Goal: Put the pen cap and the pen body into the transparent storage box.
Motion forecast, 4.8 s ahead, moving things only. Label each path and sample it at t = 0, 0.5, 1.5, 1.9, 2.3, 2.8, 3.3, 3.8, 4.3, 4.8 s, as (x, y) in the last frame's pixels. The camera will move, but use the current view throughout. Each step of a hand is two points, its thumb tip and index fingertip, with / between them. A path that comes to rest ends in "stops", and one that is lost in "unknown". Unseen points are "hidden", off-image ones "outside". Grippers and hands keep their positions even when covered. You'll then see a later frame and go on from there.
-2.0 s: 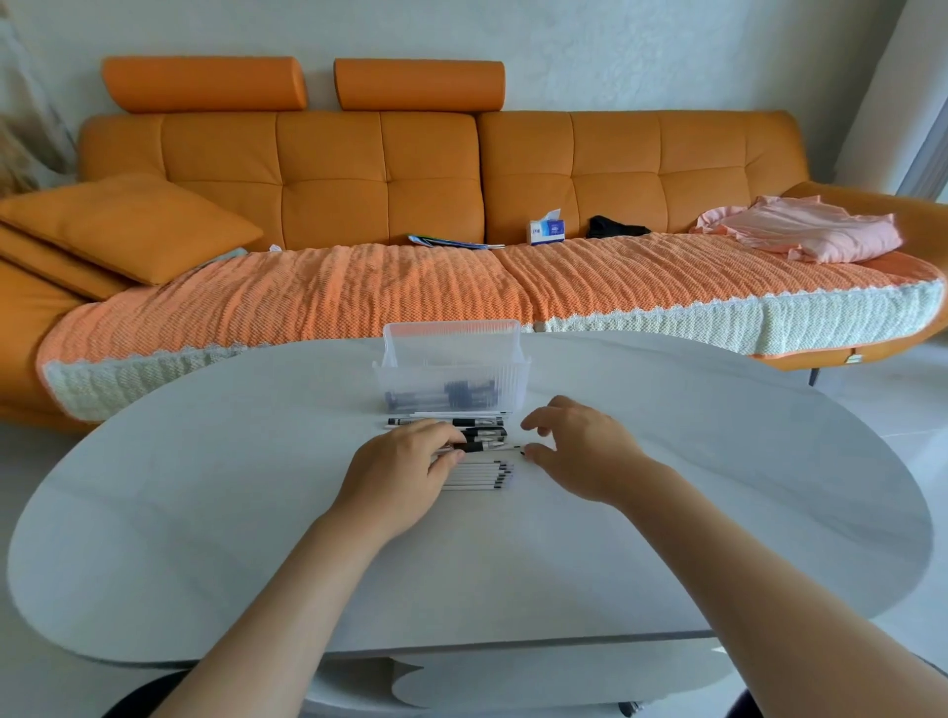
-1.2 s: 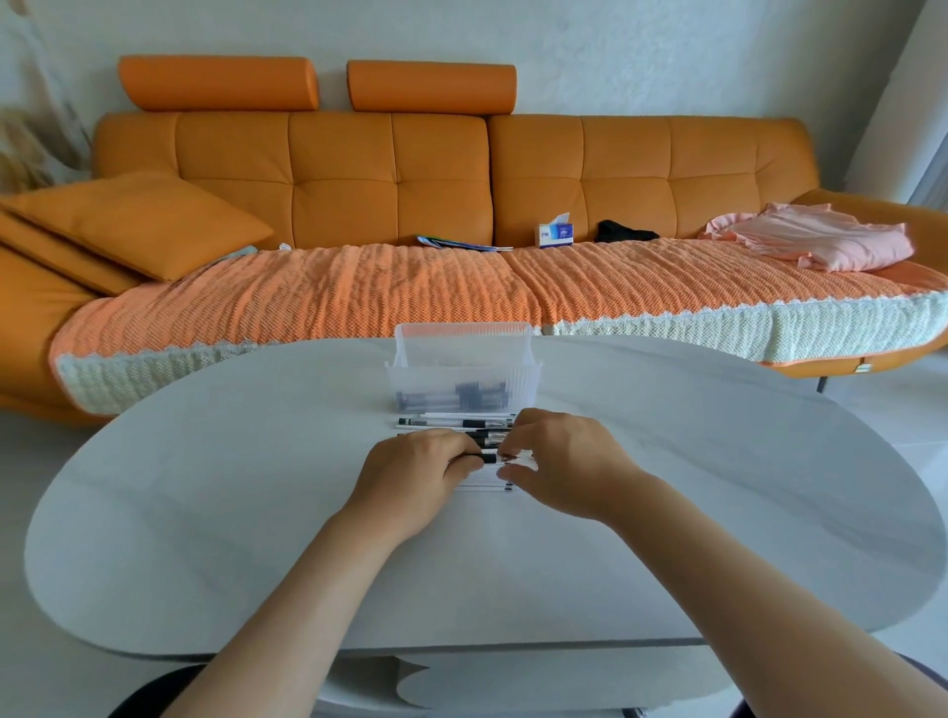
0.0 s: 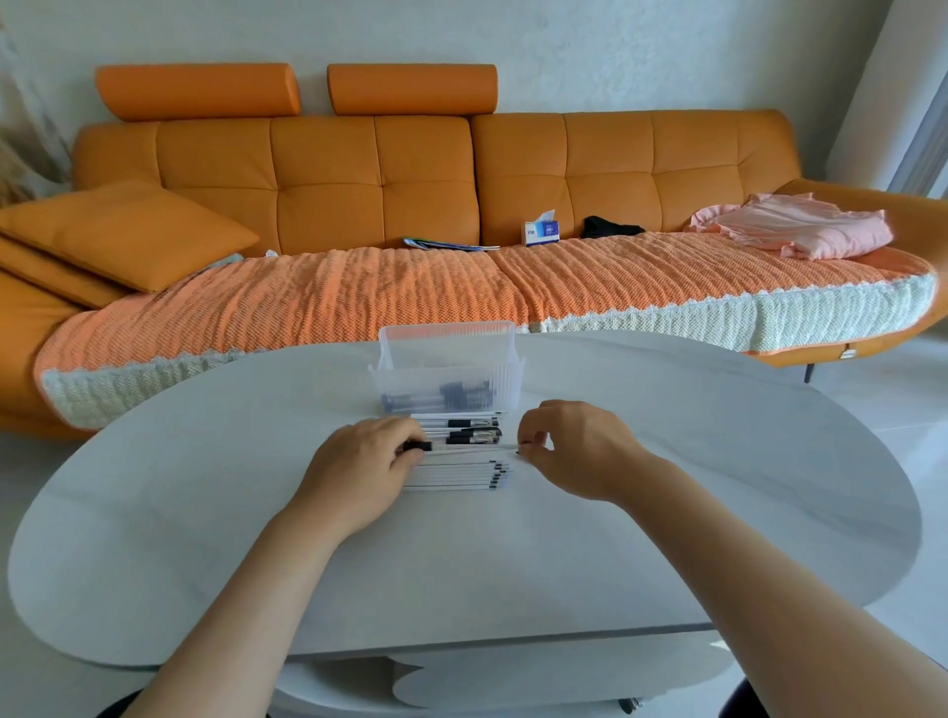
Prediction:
clear pen body with black grip: (409, 446) (439, 461) (434, 469) (435, 466) (435, 466) (422, 445) (418, 447) (397, 431) (396, 435) (421, 452)
white ink refill: (449, 415) (449, 415) (449, 415) (446, 414) (457, 416) (463, 425) (462, 434) (463, 421) (459, 425) (458, 442)
left hand: (419, 448)/(420, 446) (451, 472)/(460, 463) (456, 481)/(460, 462) (458, 475)/(460, 457) (458, 474)/(459, 456) (430, 450)/(444, 409) (452, 447)/(445, 427) (415, 423)/(421, 410) (415, 427)/(424, 421) (442, 446)/(451, 436)
right hand: (525, 440)/(525, 450) (507, 451)/(506, 459) (516, 420)/(510, 420) (505, 409)/(492, 410) (525, 407)/(524, 419) (510, 420)/(507, 426) (511, 424)/(499, 435) (527, 411)/(511, 424) (523, 413)/(506, 425) (500, 434)/(487, 419)

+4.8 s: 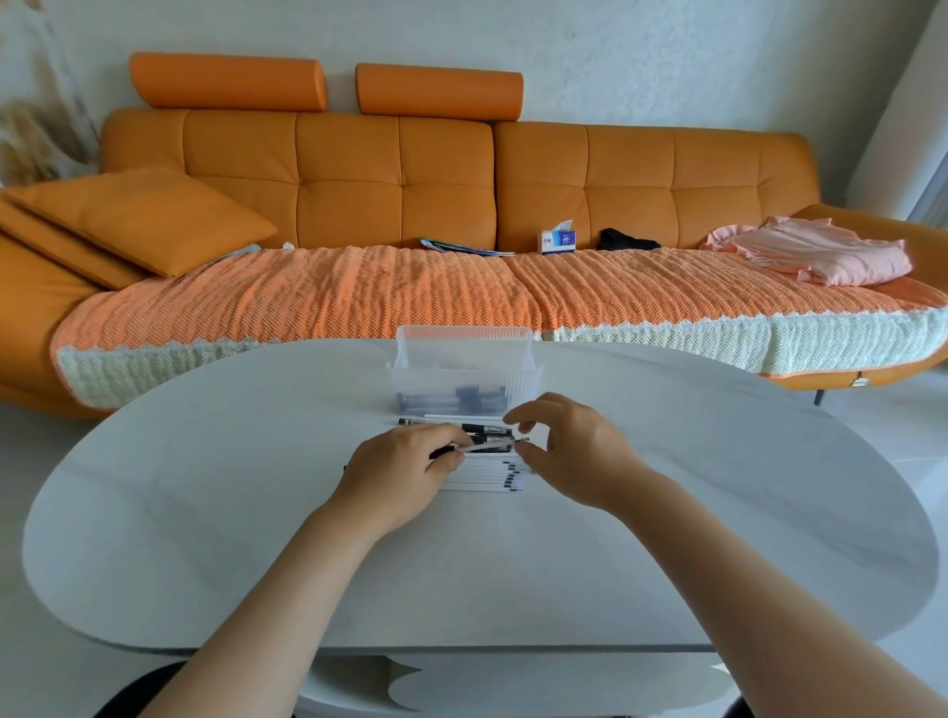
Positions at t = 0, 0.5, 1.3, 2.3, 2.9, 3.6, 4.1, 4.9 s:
clear pen body with black grip: (437, 453) (452, 463) (434, 446) (465, 459) (462, 458) (465, 457) (472, 458) (474, 459)
small pen tip cone: hidden hidden hidden (539, 477) (532, 465) (502, 451) (498, 455) (504, 460)
left hand: (458, 448)/(468, 439) (483, 461)/(484, 453) (496, 453)/(489, 460) (489, 453)/(488, 450) (484, 454)/(483, 454) (488, 454)/(486, 458) (484, 458)/(486, 459) (489, 464)/(492, 459)
right hand: (516, 440)/(504, 425) (495, 458)/(494, 458) (515, 456)/(511, 474) (544, 484)/(535, 478) (533, 459)/(528, 461) (506, 458)/(500, 450) (500, 445)/(514, 464) (507, 453)/(512, 470)

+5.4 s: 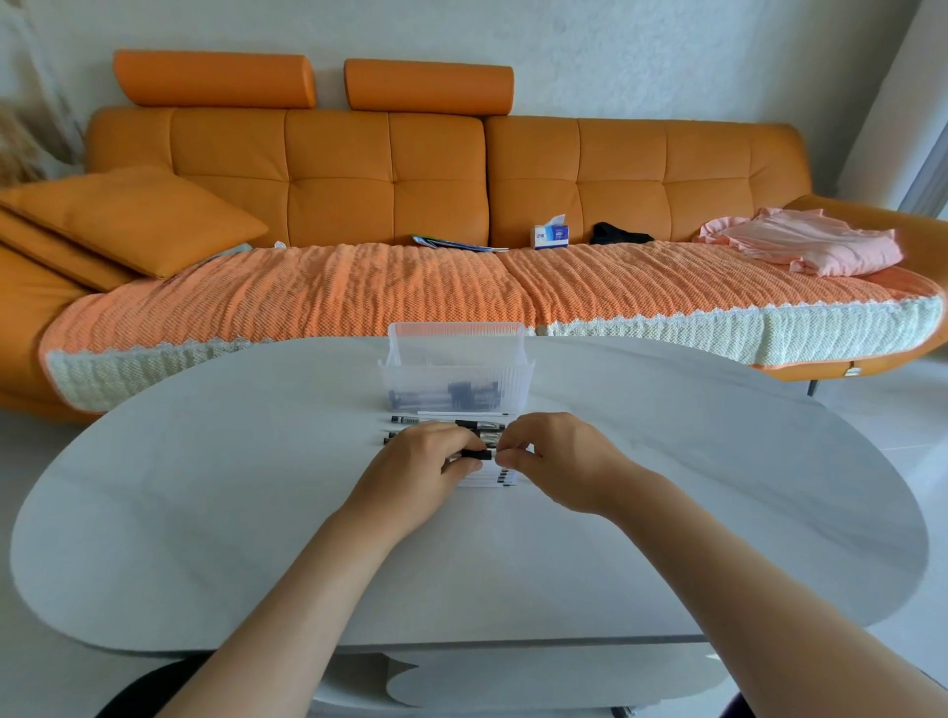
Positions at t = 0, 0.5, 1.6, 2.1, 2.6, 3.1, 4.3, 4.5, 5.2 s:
clear pen body with black grip: (465, 454) (465, 452) (471, 445) (474, 449) (469, 433) (473, 352) (460, 364) stops
clear pen cap with black clip: hidden (533, 457) (514, 443) (498, 450) (482, 434) (503, 348) hidden hidden hidden
left hand: (477, 461)/(483, 451) (469, 453)/(481, 442) (470, 443)/(479, 440) (465, 456)/(478, 444) (455, 432)/(460, 429) (419, 398)/(410, 350) (446, 410)/(448, 378) (469, 441)/(469, 427) (482, 487)/(479, 481)
right hand: (498, 448)/(501, 461) (533, 447)/(537, 448) (499, 443)/(499, 446) (493, 452)/(516, 478) (492, 435)/(470, 430) (517, 342)/(496, 338) (492, 377)/(469, 377) (520, 419)/(497, 424) (531, 472)/(531, 479)

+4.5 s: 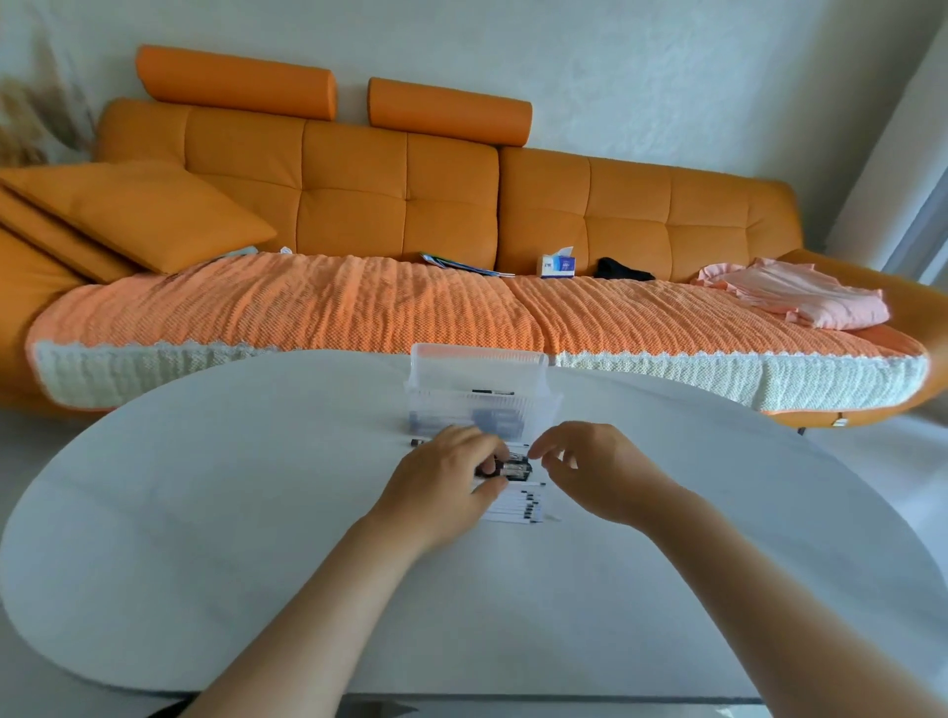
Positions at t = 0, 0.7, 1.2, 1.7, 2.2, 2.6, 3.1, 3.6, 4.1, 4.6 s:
second clear pen body with black grip: hidden hidden hidden hidden hidden hidden (466, 450) (476, 453) (479, 445) (490, 463)
left hand: (503, 475)/(503, 460) (513, 524)/(509, 518) (502, 486)/(505, 491) (503, 487)/(510, 487) (507, 491)/(515, 495) (511, 501)/(517, 505) (503, 513)/(508, 488) (474, 463)/(472, 435) (475, 465)/(474, 429) (486, 464)/(491, 459)
right hand: (553, 455)/(530, 458) (563, 511)/(561, 519) (558, 499)/(548, 494) (545, 490)/(538, 489) (537, 493)/(543, 505) (530, 504)/(538, 511) (521, 459)/(510, 462) (519, 443)/(513, 441) (522, 436)/(516, 438) (509, 460)/(500, 450)

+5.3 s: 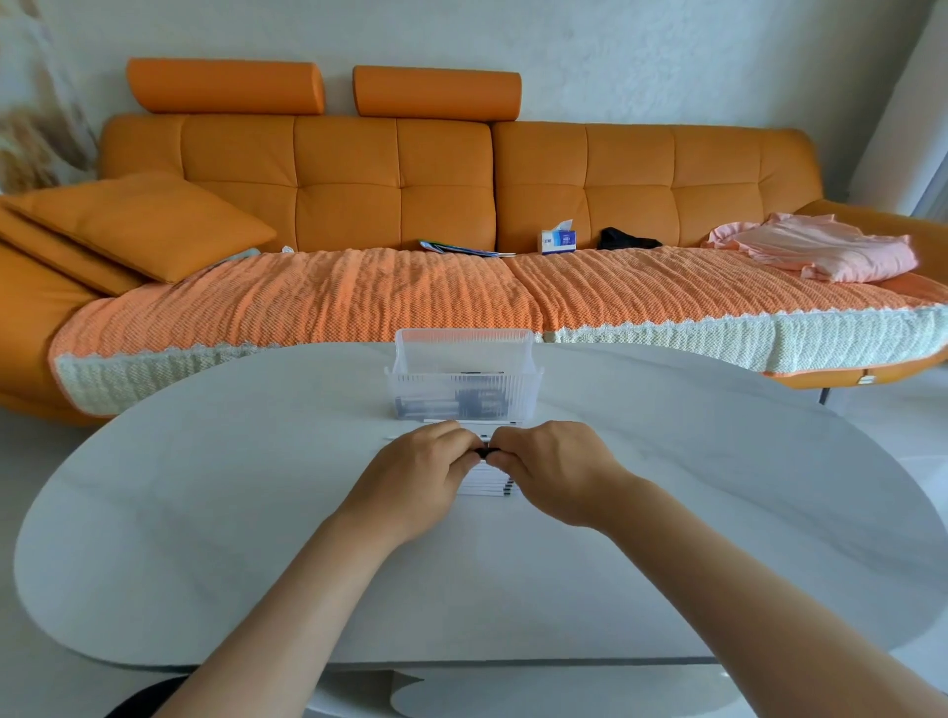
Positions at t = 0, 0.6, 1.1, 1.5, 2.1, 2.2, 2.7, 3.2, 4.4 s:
second clear pen body with black grip: (480, 452) (463, 455) (479, 462) (470, 461) (485, 465) (486, 467) (485, 465) (406, 450) (446, 484)
second clear pen cap with black clip: (496, 450) (536, 481) hidden hidden hidden hidden hidden (548, 493) (548, 493)
left hand: (476, 450)/(482, 451) (469, 457)/(470, 452) (483, 463)/(487, 458) (479, 463)/(481, 458) (484, 458)/(479, 465) (483, 456)/(475, 468) (483, 460)/(469, 474) (420, 455)/(419, 450) (471, 497)/(476, 481)
right hand: (493, 446)/(501, 456) (539, 480)/(537, 471) (518, 455)/(512, 463) (503, 454)/(507, 467) (499, 462)/(502, 469) (501, 465)/(505, 464) (497, 464)/(504, 467) (542, 451)/(542, 463) (545, 466)/(543, 462)

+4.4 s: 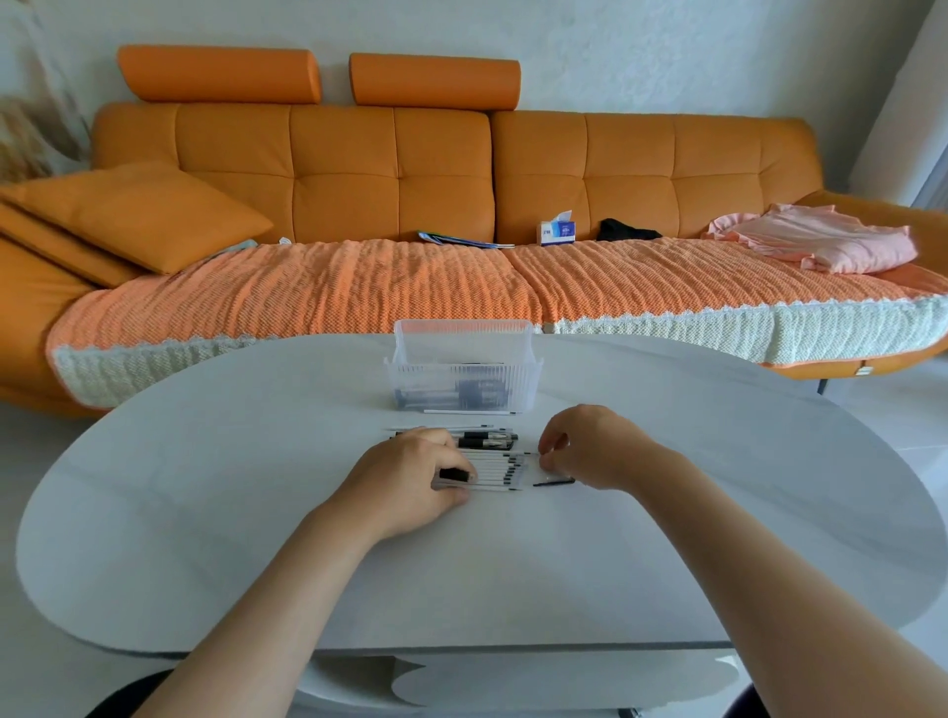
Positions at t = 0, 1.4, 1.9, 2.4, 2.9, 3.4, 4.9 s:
second clear pen body with black grip: (446, 474) (403, 427) (413, 441) (419, 428) (418, 433) (432, 447) (453, 457)
left hand: (471, 486)/(476, 471) (436, 430)/(436, 426) (448, 440)/(446, 447) (438, 420)/(439, 419) (443, 427)/(448, 425) (459, 439)/(458, 439) (481, 456)/(480, 453)
right hand: (545, 455)/(542, 451) (515, 413)/(506, 421) (520, 430)/(494, 429) (544, 409)/(524, 419) (543, 412)/(520, 419) (527, 427)/(517, 420) (553, 466)/(548, 464)

